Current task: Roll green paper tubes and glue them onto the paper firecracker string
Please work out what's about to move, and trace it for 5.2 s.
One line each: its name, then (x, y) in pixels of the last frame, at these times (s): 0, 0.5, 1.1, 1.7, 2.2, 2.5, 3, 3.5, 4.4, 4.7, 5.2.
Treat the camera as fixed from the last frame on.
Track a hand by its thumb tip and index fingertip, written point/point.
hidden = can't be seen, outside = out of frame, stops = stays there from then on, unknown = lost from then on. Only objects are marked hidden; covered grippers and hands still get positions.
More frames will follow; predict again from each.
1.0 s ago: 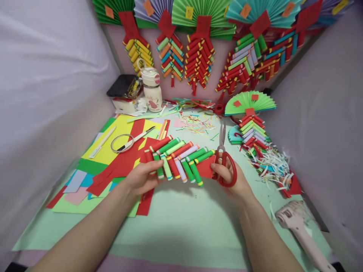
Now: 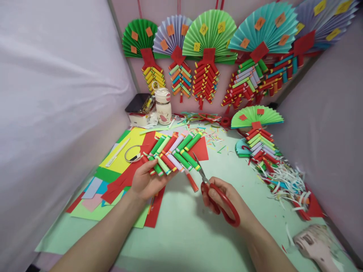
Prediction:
multicolored paper firecracker string: (175, 153) (176, 155) (176, 154) (177, 156) (177, 159) (173, 154) (191, 171) (197, 227) (191, 208) (188, 188) (183, 173)
red-handled scissors: (212, 193) (213, 193) (212, 192) (213, 191) (217, 192) (223, 189) (242, 172) (227, 182) (233, 175) (242, 171) (217, 180)
small red paper offcut: hidden hidden hidden hidden hidden hidden hidden (215, 196) (215, 180) (224, 173) (228, 174)
left hand: (159, 160)/(167, 150) (161, 160)/(169, 150) (163, 160)/(171, 152) (162, 160)/(168, 153) (161, 160)/(169, 153) (158, 157)/(165, 150) (159, 164)/(183, 162) (178, 196)/(198, 204) (197, 191)/(199, 186) (183, 166)/(187, 166) (172, 158)/(177, 156)
right hand: (207, 189)/(208, 195) (207, 189)/(210, 197) (203, 190)/(212, 196) (207, 194)/(212, 196) (214, 199)/(216, 198) (222, 193)/(223, 194) (224, 176)/(228, 172) (218, 198)/(220, 189) (218, 181)/(223, 175) (230, 168)/(242, 166) (201, 186)/(210, 181)

